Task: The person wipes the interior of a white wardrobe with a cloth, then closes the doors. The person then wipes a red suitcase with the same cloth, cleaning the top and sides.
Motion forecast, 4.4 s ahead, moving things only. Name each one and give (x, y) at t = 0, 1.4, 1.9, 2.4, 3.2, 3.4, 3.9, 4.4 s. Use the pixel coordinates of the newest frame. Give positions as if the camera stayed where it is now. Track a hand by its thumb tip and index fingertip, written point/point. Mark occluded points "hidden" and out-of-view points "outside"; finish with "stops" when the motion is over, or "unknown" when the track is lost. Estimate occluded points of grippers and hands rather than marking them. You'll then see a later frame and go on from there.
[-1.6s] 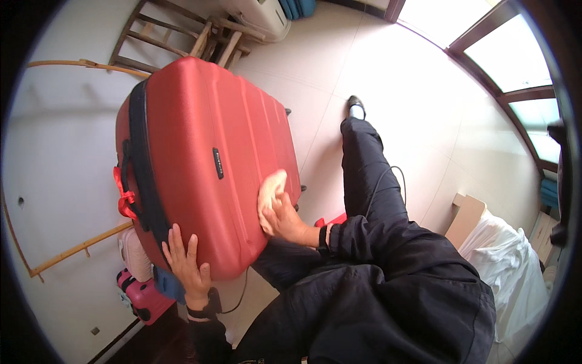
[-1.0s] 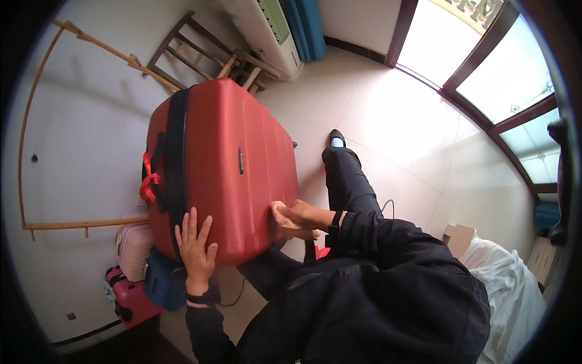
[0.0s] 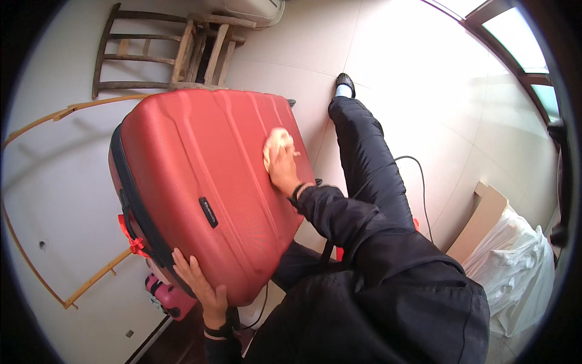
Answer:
red hard-shell suitcase: (211, 187) (203, 176) (198, 172) (197, 173) (195, 198) (196, 205) (196, 208) (192, 212)
yellow-orange cloth: (276, 146) (274, 99) (323, 188) (298, 115) (252, 124) (271, 167) (299, 204) (287, 165)
left hand: (225, 285)/(189, 254) (228, 299)/(193, 268) (229, 294)/(197, 265) (230, 295)/(199, 264) (230, 271)/(197, 239) (230, 266)/(196, 235) (231, 261)/(196, 232) (231, 259)/(197, 231)
right hand: (268, 159)/(271, 152) (269, 88)/(268, 91) (315, 179)/(314, 180) (292, 111)/(292, 111) (249, 111)/(245, 105) (276, 157)/(270, 148) (290, 194)/(286, 198) (276, 147)/(275, 152)

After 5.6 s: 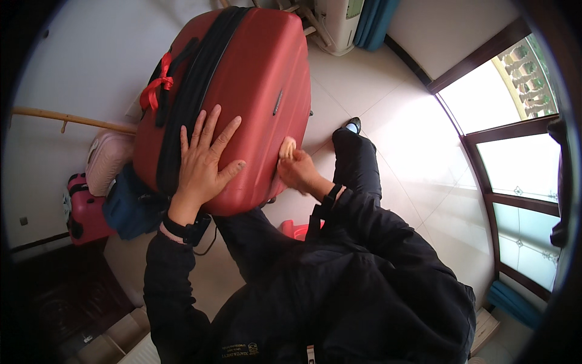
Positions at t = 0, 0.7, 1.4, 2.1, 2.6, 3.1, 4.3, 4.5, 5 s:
red hard-shell suitcase: hidden (230, 108) (239, 107) (239, 108) (240, 107) (238, 102) (226, 100) (219, 93) (203, 124)
yellow-orange cloth: (287, 153) (292, 153) (287, 186) (281, 171) (306, 93) (290, 177) (320, 36) (316, 60) (329, 95)
right hand: (282, 164)/(281, 164) (286, 163)/(285, 162) (285, 181)/(277, 184) (288, 146)/(276, 147) (313, 74)/(304, 78) (293, 152)/(287, 157) (301, 38)/(309, 26) (297, 67)/(309, 52) (328, 90)/(321, 80)

